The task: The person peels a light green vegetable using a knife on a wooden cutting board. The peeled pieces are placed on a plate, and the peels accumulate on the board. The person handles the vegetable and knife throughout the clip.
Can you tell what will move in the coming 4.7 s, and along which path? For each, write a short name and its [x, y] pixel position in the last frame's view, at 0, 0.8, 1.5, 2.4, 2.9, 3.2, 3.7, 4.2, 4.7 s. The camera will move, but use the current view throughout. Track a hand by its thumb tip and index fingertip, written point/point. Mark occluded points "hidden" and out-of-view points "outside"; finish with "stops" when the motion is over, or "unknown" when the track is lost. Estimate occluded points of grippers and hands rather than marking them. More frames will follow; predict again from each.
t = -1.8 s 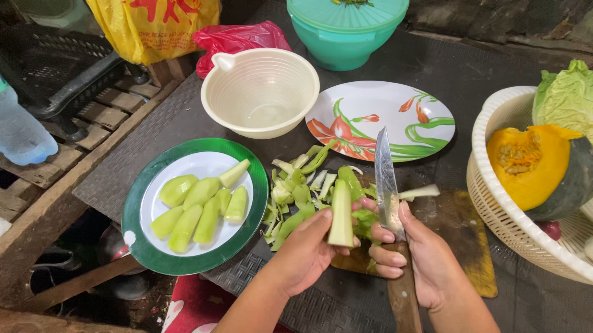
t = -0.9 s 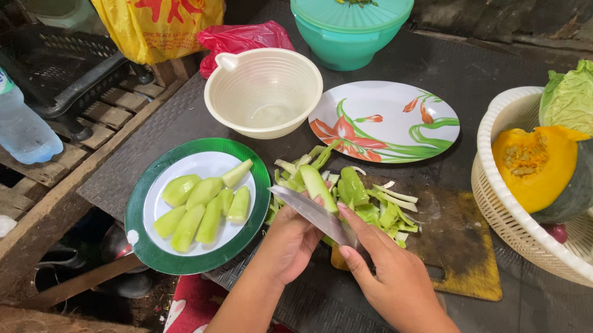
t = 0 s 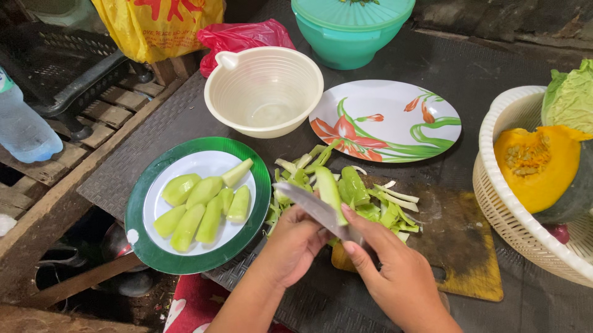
kitchen knife with wooden handle: [332, 221] [336, 215] [334, 215] [343, 206] [350, 211] [349, 216] [351, 218] [351, 213] [352, 198]
light green vegetable wedge: [330, 194] [342, 200] [343, 205] [347, 221] [347, 236] [345, 240] [343, 240] [343, 229] [350, 221]
left hand: [325, 214]/[331, 205] [331, 220]/[343, 211] [330, 222]/[344, 212] [340, 225]/[356, 216] [340, 239]/[354, 226] [340, 246]/[353, 231] [339, 249]/[353, 229] [320, 244]/[357, 216] [319, 239]/[351, 205]
right hand: [347, 248]/[347, 206] [353, 243]/[355, 199] [362, 249]/[353, 199] [371, 244]/[362, 200] [373, 248]/[366, 201] [372, 245]/[365, 211] [372, 245]/[365, 207] [368, 239]/[369, 208] [373, 235]/[367, 206]

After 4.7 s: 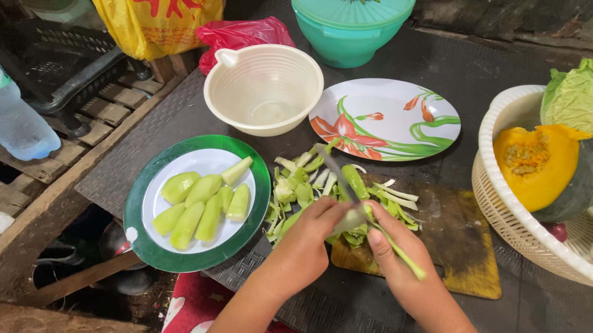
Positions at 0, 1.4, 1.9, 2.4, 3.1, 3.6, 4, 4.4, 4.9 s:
kitchen knife with wooden handle: [352, 197] [395, 219] [381, 218] [364, 217] [365, 217] [413, 204] [393, 198] [408, 200] [399, 202]
light green vegetable wedge: [350, 220] [357, 223] [351, 222] [339, 217] [346, 224] [326, 211] [332, 206] [327, 207] [320, 206]
left hand: [319, 238]/[351, 205] [330, 235]/[354, 210] [331, 239]/[351, 214] [320, 234]/[339, 208] [322, 237]/[342, 213] [323, 218]/[337, 203] [333, 215]/[332, 194] [331, 215]/[328, 191] [314, 208]/[318, 187]
right hand: [373, 234]/[367, 205] [410, 216]/[371, 210] [399, 216]/[361, 208] [380, 230]/[353, 209] [379, 229]/[360, 225] [424, 205]/[398, 197] [405, 225]/[448, 194] [406, 220]/[477, 174] [402, 231]/[421, 194]

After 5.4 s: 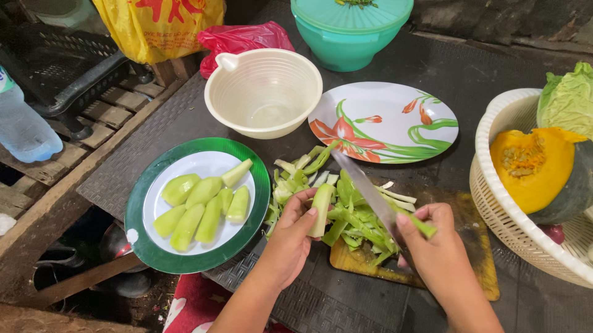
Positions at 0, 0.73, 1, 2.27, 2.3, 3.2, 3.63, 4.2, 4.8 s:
kitchen knife with wooden handle: [385, 215] [401, 203] [353, 223] [327, 236] [327, 236] [335, 236] [342, 225] [374, 199] [395, 197]
light green vegetable wedge: [320, 210] [327, 213] [335, 235] [325, 194] [325, 194] [336, 201] [349, 210] [354, 226] [326, 209]
left hand: [313, 209]/[320, 192] [322, 216]/[328, 199] [333, 224]/[341, 212] [319, 211]/[326, 192] [319, 211]/[326, 193] [328, 231]/[332, 199] [338, 234]/[346, 221] [346, 241]/[358, 217] [322, 215]/[333, 202]
right hand: [402, 218]/[418, 224] [405, 226]/[404, 193] [355, 246]/[371, 190] [332, 258]/[341, 204] [332, 259]/[340, 204] [344, 260]/[345, 201] [351, 249]/[359, 191] [385, 223]/[390, 196] [407, 215]/[444, 182]

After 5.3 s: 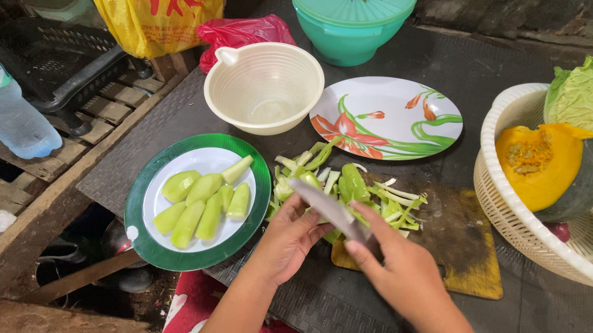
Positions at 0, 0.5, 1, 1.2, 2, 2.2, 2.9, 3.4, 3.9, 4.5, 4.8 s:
kitchen knife with wooden handle: [341, 219] [328, 237] [330, 235] [332, 234] [328, 226] [330, 230] [330, 221] [333, 220] [336, 225] [341, 221] [343, 219]
light green vegetable wedge: [313, 188] [318, 194] [323, 197] [327, 199] [337, 208] [333, 205] [341, 213] [346, 220] [352, 234] [353, 248] [355, 248]
left hand: [316, 208]/[320, 188] [312, 206]/[319, 190] [316, 210]/[326, 191] [321, 223]/[328, 192] [327, 234]/[331, 208] [323, 227]/[331, 202] [328, 231]/[336, 214] [333, 236]/[344, 220] [339, 247]/[350, 232] [345, 254]/[356, 243] [346, 258]/[361, 241]
right hand: [346, 245]/[356, 198] [333, 261]/[333, 207] [337, 259]/[336, 212] [337, 255]/[341, 218] [339, 253]/[346, 216] [346, 255]/[348, 204] [347, 251]/[353, 201] [354, 249]/[357, 209] [346, 249]/[361, 193] [351, 242]/[358, 205] [354, 237]/[358, 210]

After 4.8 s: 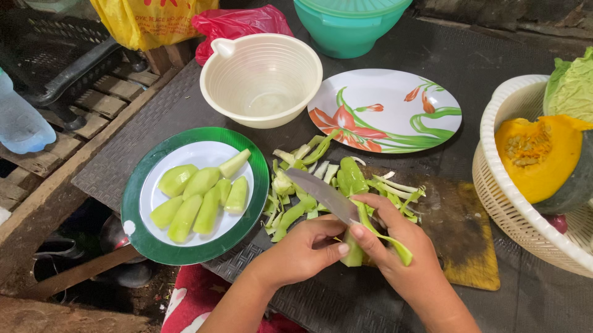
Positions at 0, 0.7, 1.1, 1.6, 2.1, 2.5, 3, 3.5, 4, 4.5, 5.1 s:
kitchen knife with wooden handle: [343, 208] [386, 197] [386, 189] [349, 208] [347, 207] [342, 209] [339, 209] [342, 204] [348, 196] [341, 206] [345, 198]
light green vegetable wedge: [355, 238] [345, 202] [329, 180] [339, 166] [343, 174] [347, 182] [350, 190] [354, 204] [360, 204] [356, 194] [357, 203]
left hand: [346, 248]/[361, 231] [336, 214]/[348, 189] [326, 187]/[336, 171] [336, 179]/[345, 159] [336, 192]/[345, 172] [337, 202]/[344, 179] [340, 208]/[346, 192] [343, 220]/[353, 208] [351, 218]/[361, 215] [345, 190]/[354, 181] [348, 206]/[351, 182]
right hand: [354, 226]/[358, 199] [393, 200]/[418, 179] [386, 206]/[443, 157] [353, 232]/[363, 177] [356, 232]/[361, 191] [355, 237]/[356, 189] [357, 238]/[357, 187] [366, 239]/[365, 183] [360, 223]/[377, 187] [351, 231]/[370, 167] [352, 222]/[376, 170]

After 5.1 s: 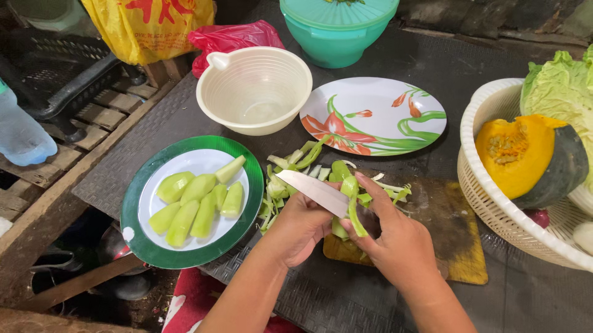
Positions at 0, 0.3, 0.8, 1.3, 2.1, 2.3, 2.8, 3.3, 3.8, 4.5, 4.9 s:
kitchen knife with wooden handle: [334, 201] [333, 210] [335, 209] [331, 218] [338, 198] [362, 184] [373, 195] [346, 196] [343, 198] [332, 210] [332, 210]
light green vegetable wedge: [347, 205] [348, 202] [346, 208] [348, 207] [350, 225] [358, 233] [338, 208] [338, 221] [328, 197] [324, 181] [333, 183]
left hand: [337, 209]/[340, 186] [341, 202]/[344, 187] [336, 211]/[339, 193] [332, 208]/[340, 193] [340, 214]/[346, 203] [350, 221]/[364, 213] [336, 207]/[342, 192] [341, 216]/[347, 199] [316, 194]/[327, 179] [315, 204]/[317, 169] [322, 205]/[327, 179]
right hand: [342, 224]/[362, 174] [341, 232]/[366, 170] [340, 231]/[359, 171] [339, 239]/[360, 174] [351, 221]/[363, 183] [371, 202]/[371, 190] [376, 202]/[362, 178] [348, 216]/[358, 183] [353, 226]/[365, 179] [342, 236]/[338, 186] [339, 234]/[340, 183]

